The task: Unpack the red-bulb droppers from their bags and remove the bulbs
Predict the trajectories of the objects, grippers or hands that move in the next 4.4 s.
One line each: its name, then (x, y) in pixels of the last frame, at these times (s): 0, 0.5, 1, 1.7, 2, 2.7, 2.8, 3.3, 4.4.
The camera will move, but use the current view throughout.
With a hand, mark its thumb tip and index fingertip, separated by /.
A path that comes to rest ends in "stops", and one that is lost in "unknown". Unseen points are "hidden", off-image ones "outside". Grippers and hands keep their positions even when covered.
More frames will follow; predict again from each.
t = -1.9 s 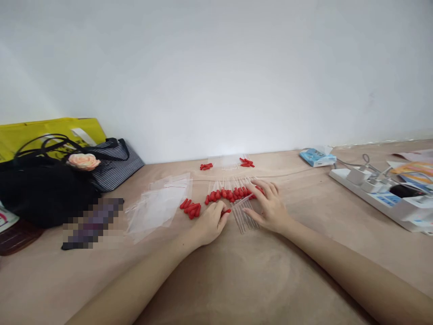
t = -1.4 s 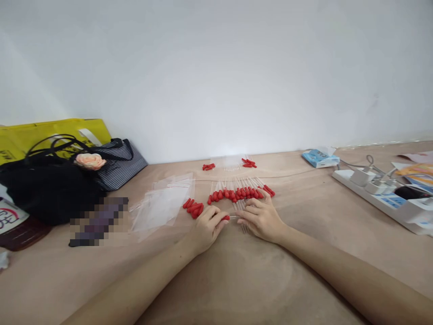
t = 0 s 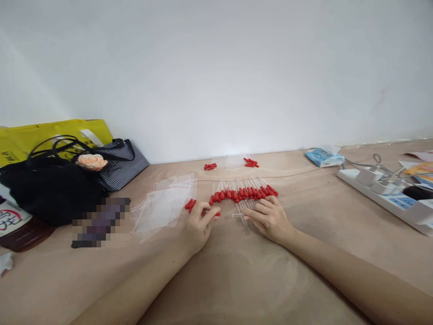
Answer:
red dropper bulb: (217, 215) (188, 195) (193, 201) hidden hidden hidden hidden hidden hidden
clear glass dropper tube: (239, 215) (234, 207) (236, 219) hidden hidden hidden hidden hidden hidden
red dropper bulb: hidden (211, 202) (211, 202) (211, 199) (205, 196) (230, 217) (231, 217) (234, 221) (227, 216)
clear glass dropper tube: hidden hidden hidden hidden (211, 182) (241, 216) stops
left hand: (213, 215)/(218, 209) (189, 197)/(186, 195) (192, 198)/(189, 201) (210, 197)/(205, 203) (204, 200)/(202, 201) (232, 219)/(236, 213) (233, 220)/(236, 214) (233, 222)/(234, 221) (224, 219)/(229, 221)
right hand: (248, 215)/(243, 211) (238, 212)/(235, 216) (224, 233)/(235, 220) (255, 203)/(255, 205) (256, 203)/(254, 191) (245, 219)/(239, 214) (244, 220)/(236, 213) (249, 221)/(239, 220) (253, 219)/(244, 218)

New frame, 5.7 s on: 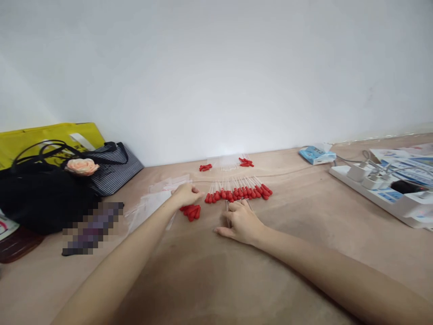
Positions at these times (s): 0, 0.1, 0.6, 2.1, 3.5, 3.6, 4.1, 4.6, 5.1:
red dropper bulb: (207, 199) (207, 199) (207, 199) (230, 226) (187, 206) (184, 202) hidden hidden hidden
clear glass dropper tube: hidden hidden hidden (239, 226) (227, 207) (224, 213) hidden hidden hidden
red dropper bulb: hidden hidden hidden (211, 200) (211, 200) (211, 200) (212, 200) (207, 189) (228, 219)
clear glass dropper tube: hidden hidden hidden hidden hidden hidden hidden (217, 184) (239, 219)
right hand: (217, 232)/(228, 225) (218, 229)/(229, 224) (254, 206)/(254, 211) (245, 226)/(238, 226) (230, 213)/(229, 215) (226, 217)/(229, 219) (247, 204)/(243, 206) (254, 204)/(253, 191) (240, 222)/(233, 216)

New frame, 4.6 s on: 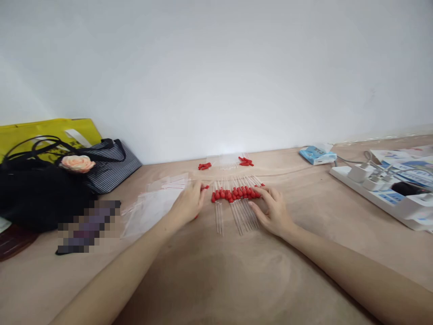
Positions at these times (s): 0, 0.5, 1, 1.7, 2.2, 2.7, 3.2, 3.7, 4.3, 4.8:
red dropper bulb: (205, 188) (226, 219) (227, 225) (226, 229) (205, 207) (187, 204) (185, 203) hidden hidden hidden
clear glass dropper tube: (215, 183) (237, 219) (238, 225) (237, 227) (239, 217) (230, 205) (223, 214) hidden hidden hidden
red dropper bulb: hidden hidden hidden (213, 198) (213, 198) (213, 198) (213, 198) (214, 195) (209, 184) (224, 225)
left hand: (204, 191)/(205, 192) (225, 221)/(225, 220) (229, 227)/(230, 224) (227, 228)/(229, 229) (203, 208)/(206, 204) (192, 203)/(186, 203) (188, 197)/(183, 201) (224, 197)/(213, 196) (210, 191)/(209, 193) (217, 229)/(223, 226)
right hand: (253, 204)/(251, 191) (238, 222)/(231, 216) (241, 224)/(234, 223) (243, 225)/(240, 224) (250, 217)/(243, 211) (236, 209)/(232, 211) (220, 229)/(229, 226) (246, 210)/(246, 215) (251, 208)/(248, 209) (235, 225)/(230, 219)

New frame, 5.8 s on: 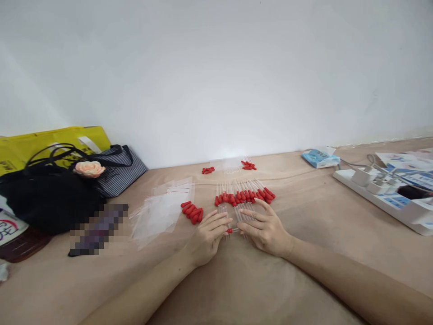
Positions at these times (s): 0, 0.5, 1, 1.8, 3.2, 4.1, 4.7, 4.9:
red dropper bulb: (229, 231) (198, 199) (187, 203) hidden hidden hidden hidden hidden
clear glass dropper tube: (238, 230) (239, 207) (229, 213) hidden hidden hidden hidden hidden
red dropper bulb: (216, 201) (216, 201) (216, 201) (214, 199) (229, 231) (182, 195) (189, 206) hidden
clear glass dropper tube: hidden hidden hidden hidden (239, 230) (238, 208) (231, 218) (229, 221)
left hand: (224, 231)/(232, 231) (197, 205)/(203, 195) (188, 202)/(184, 203) (222, 206)/(213, 206) (224, 230)/(229, 232) (182, 200)/(185, 193) (186, 202)/(186, 204) (190, 202)/(191, 202)
right hand: (243, 229)/(237, 229) (249, 216)/(238, 209) (232, 217)/(233, 224) (235, 221)/(238, 222) (242, 230)/(237, 230) (247, 216)/(237, 211) (233, 229)/(235, 224) (228, 237)/(234, 224)

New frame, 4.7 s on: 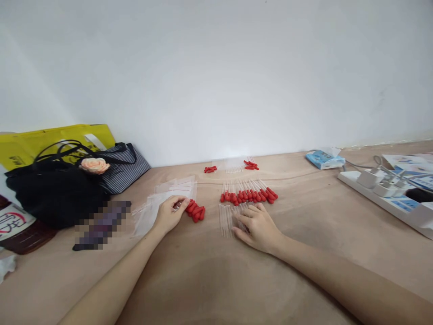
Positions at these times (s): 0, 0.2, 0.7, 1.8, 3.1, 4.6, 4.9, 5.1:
red dropper bulb: (223, 198) (223, 198) (222, 196) (228, 223) (178, 197) hidden hidden hidden
clear glass dropper tube: hidden hidden hidden (240, 224) (237, 207) hidden hidden hidden
red dropper bulb: hidden hidden hidden (227, 196) (227, 196) (228, 196) (222, 205) (228, 225)
clear glass dropper tube: hidden hidden hidden hidden hidden hidden (235, 193) (241, 221)
left hand: (189, 200)/(188, 201) (192, 199)/(193, 200) (224, 203)/(223, 196) (223, 226)/(227, 225) (179, 199)/(174, 195) (230, 191)/(223, 200) (223, 206)/(218, 209) (227, 226)/(222, 227)
right hand: (235, 228)/(237, 223) (230, 236)/(236, 223) (248, 212)/(246, 210) (241, 226)/(235, 222) (243, 212)/(236, 211) (255, 208)/(252, 208) (255, 209)/(254, 190) (244, 228)/(238, 210)

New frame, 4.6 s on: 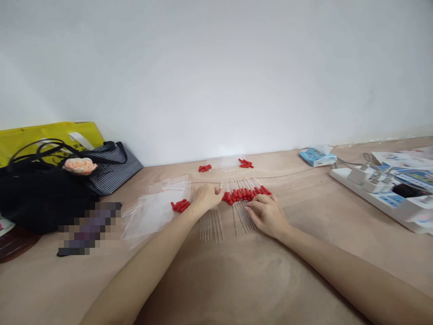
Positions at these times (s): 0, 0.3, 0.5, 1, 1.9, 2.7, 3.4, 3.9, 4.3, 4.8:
red dropper bulb: (222, 196) (215, 205) (221, 226) (222, 226) (224, 230) (176, 204) hidden hidden hidden hidden
clear glass dropper tube: hidden (229, 193) (235, 221) (235, 226) (234, 228) (226, 210) hidden hidden hidden hidden
red dropper bulb: hidden hidden (220, 195) (220, 195) (220, 195) (220, 195) (220, 195) (226, 195) (217, 205) (220, 221)
clear glass dropper tube: hidden hidden hidden hidden hidden hidden hidden hidden (229, 194) (234, 220)
left hand: (224, 191)/(217, 199) (217, 206)/(212, 210) (220, 227)/(216, 228) (227, 230)/(227, 220) (220, 228)/(226, 231) (178, 198)/(174, 202) (203, 201)/(202, 203) (232, 195)/(224, 203) (218, 206)/(214, 210) (223, 224)/(220, 219)
right hand: (249, 207)/(246, 208) (249, 208)/(248, 190) (238, 229)/(231, 211) (237, 226)/(230, 222) (239, 228)/(235, 227) (233, 216)/(227, 213) (245, 203)/(242, 205) (250, 211)/(254, 220) (249, 205)/(249, 203) (236, 221)/(233, 219)

